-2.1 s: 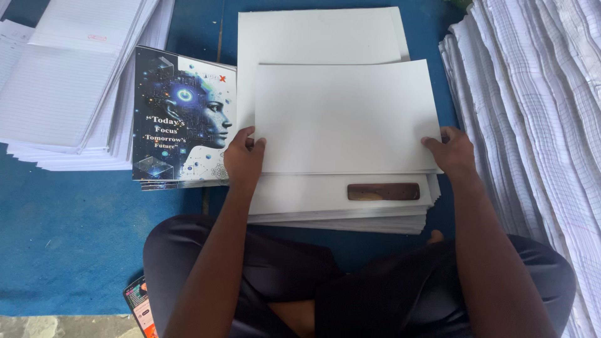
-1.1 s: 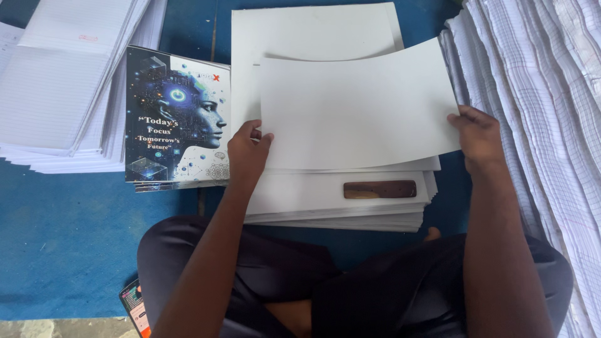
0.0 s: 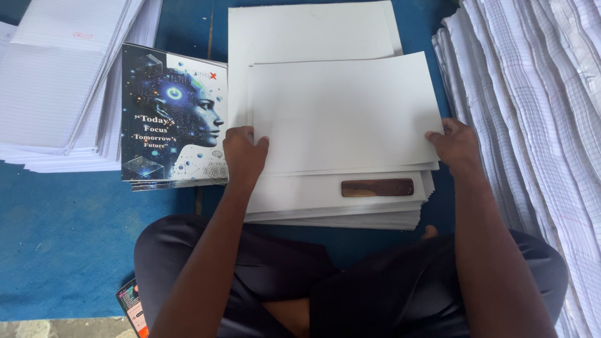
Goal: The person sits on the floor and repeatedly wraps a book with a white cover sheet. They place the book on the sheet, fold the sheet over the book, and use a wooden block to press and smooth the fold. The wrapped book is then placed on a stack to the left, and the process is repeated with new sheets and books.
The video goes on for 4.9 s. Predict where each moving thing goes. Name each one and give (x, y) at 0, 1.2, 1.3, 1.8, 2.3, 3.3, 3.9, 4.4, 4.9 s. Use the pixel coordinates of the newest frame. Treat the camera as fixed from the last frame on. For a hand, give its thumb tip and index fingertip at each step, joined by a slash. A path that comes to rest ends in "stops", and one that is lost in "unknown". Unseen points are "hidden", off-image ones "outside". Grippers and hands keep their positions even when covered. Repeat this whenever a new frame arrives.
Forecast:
printed book cover sheet, white inside: (346, 114) (363, 115) (362, 114) (348, 102) (329, 105) (324, 111) (321, 114) stops
left hand: (264, 139)/(252, 131) (291, 144)/(278, 131) (290, 144)/(277, 135) (291, 143)/(285, 119) (304, 126)/(293, 139) (295, 132)/(273, 117) (288, 130)/(270, 119) (280, 127)/(273, 121) (288, 131)/(291, 115)
right hand: (428, 134)/(439, 124) (400, 119)/(386, 90) (386, 120)/(372, 96) (347, 129)/(348, 104) (321, 140)/(320, 120) (341, 114)/(353, 89) (335, 117)/(347, 92) (334, 122)/(344, 96) (334, 126)/(345, 104)

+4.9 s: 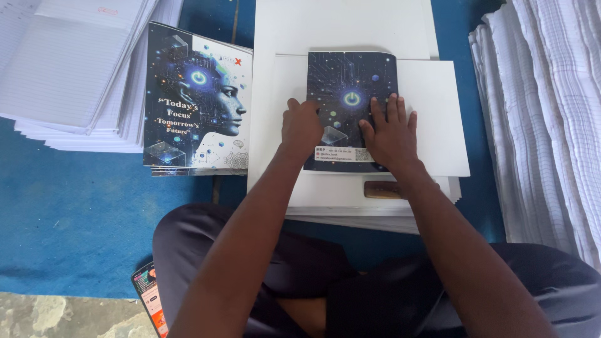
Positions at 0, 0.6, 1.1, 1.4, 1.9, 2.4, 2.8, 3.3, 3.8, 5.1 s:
dark brown wooden block: (393, 190) (393, 190) (393, 190) (400, 189) (399, 153) (391, 155) (394, 126) (398, 97) (403, 76) (396, 104)
left hand: (314, 124)/(318, 108) (344, 149)/(334, 121) (344, 152)/(331, 129) (345, 153)/(332, 127) (344, 154)/(345, 106) (342, 154)/(348, 113) stops
right hand: (362, 122)/(375, 99) (365, 116)/(376, 98) (391, 166)/(403, 160) (407, 205)/(405, 180) (416, 160)/(398, 139) (397, 165)/(386, 144) (400, 135)/(396, 111) (401, 108)/(401, 82) (403, 88)/(411, 64) (401, 113)/(398, 91)

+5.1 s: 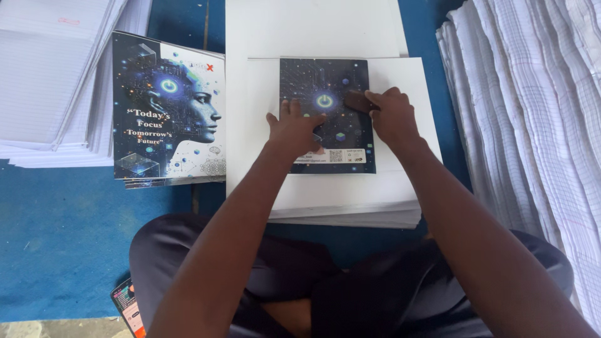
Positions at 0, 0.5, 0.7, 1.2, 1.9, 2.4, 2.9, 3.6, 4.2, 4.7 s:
printed book cover sheet, white inside: (326, 115) (325, 115) (325, 115) (325, 114) (323, 112) (324, 110) (326, 108) (312, 92) (223, 73) (173, 83)
dark brown wooden block: (368, 104) (368, 143) (368, 157) (370, 170) (371, 188) (380, 188) stops
left hand: (320, 155)/(324, 118) (319, 155)/(323, 116) (319, 155)/(323, 117) (320, 155)/(324, 116) (319, 152)/(322, 114) (320, 151)/(322, 111) (324, 146)/(335, 125) (318, 146)/(322, 132) (204, 125)/(203, 117) (163, 137)/(155, 126)
right hand: (372, 113)/(368, 92) (372, 151)/(362, 133) (373, 163)/(361, 146) (378, 176)/(366, 163) (368, 200)/(370, 192) (367, 153)/(378, 144) (369, 149)/(367, 147) (365, 137)/(358, 144) (359, 145)/(357, 152) (357, 146)/(356, 152)

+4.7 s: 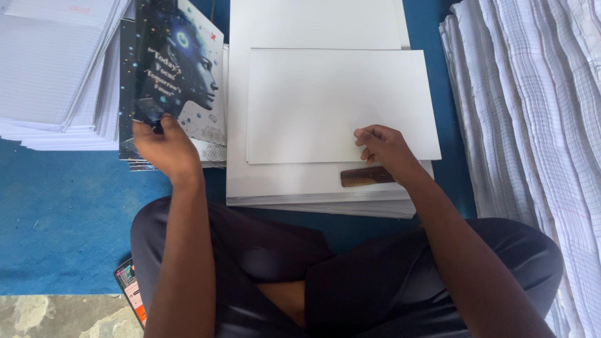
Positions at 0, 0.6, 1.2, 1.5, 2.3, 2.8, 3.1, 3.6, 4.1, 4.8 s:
printed book cover sheet, white inside: (178, 66) (170, 82) (173, 86) stops
printed book cover sheet, white inside: (342, 106) (342, 106) (342, 106) (342, 106) (343, 100) (348, 100) (347, 94) (353, 96) (366, 97) (369, 92)
left hand: (167, 117)/(160, 106) (150, 135)/(100, 128) (211, 122)/(185, 96) (280, 161)/(250, 113) (275, 157)/(251, 115) (271, 143)/(251, 116) (250, 126)/(239, 114) (260, 124)/(250, 111) (285, 131)/(276, 116) (303, 140)/(290, 131)
right hand: (357, 132)/(356, 140) (357, 132)/(355, 139) (374, 126)/(374, 128) (422, 120)/(445, 113) (413, 130)/(438, 131) (435, 119)/(443, 114) (441, 114)/(442, 112) (448, 107)/(451, 102) (456, 87)/(439, 78) (381, 122)/(373, 95)

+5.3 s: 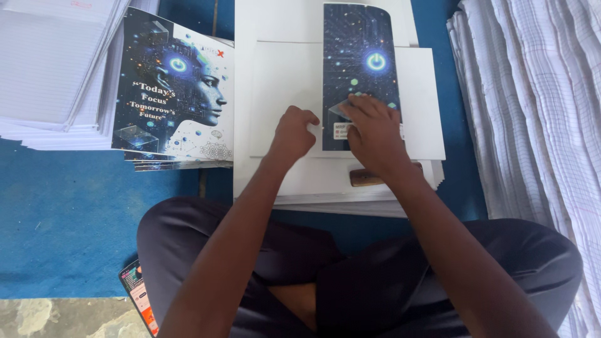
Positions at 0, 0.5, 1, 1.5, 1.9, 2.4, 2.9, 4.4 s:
printed book cover sheet, white inside: (362, 83) (347, 82) (349, 83) (344, 88) (341, 91) (340, 94) stops
left hand: (305, 131)/(316, 122) (312, 109)/(304, 118) (310, 111)/(303, 121) (306, 114)/(284, 99) (302, 115)/(279, 97) (300, 115)/(282, 100) (294, 115)/(281, 98) (288, 112)/(285, 99)
right hand: (354, 130)/(343, 106) (353, 109)/(344, 82) (380, 89)/(383, 69) (369, 90)/(373, 68) (365, 95)/(370, 74) (362, 96)/(367, 76) (358, 98)/(364, 78) (356, 104)/(361, 83)

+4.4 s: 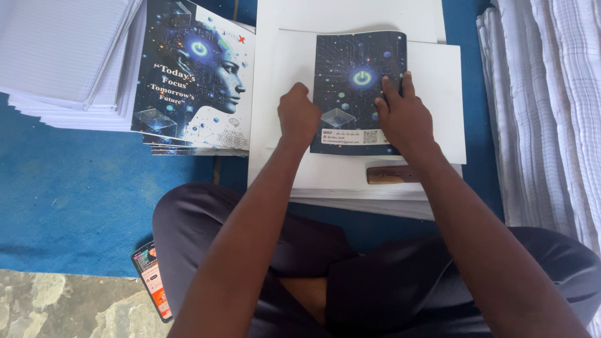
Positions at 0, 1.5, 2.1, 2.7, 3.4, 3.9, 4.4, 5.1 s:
dark brown wooden block: (402, 174) (402, 174) (399, 169) (396, 158) (399, 123) (403, 88) (408, 63) (414, 49)
left hand: (308, 105)/(306, 91) (341, 134)/(346, 99) stops
right hand: (379, 101)/(385, 79) (381, 102)/(387, 91) (409, 186)/(408, 168) (409, 160)/(402, 154) (403, 131)/(400, 108) (407, 100)/(409, 77) (409, 76)/(417, 53) (412, 60)/(422, 46)

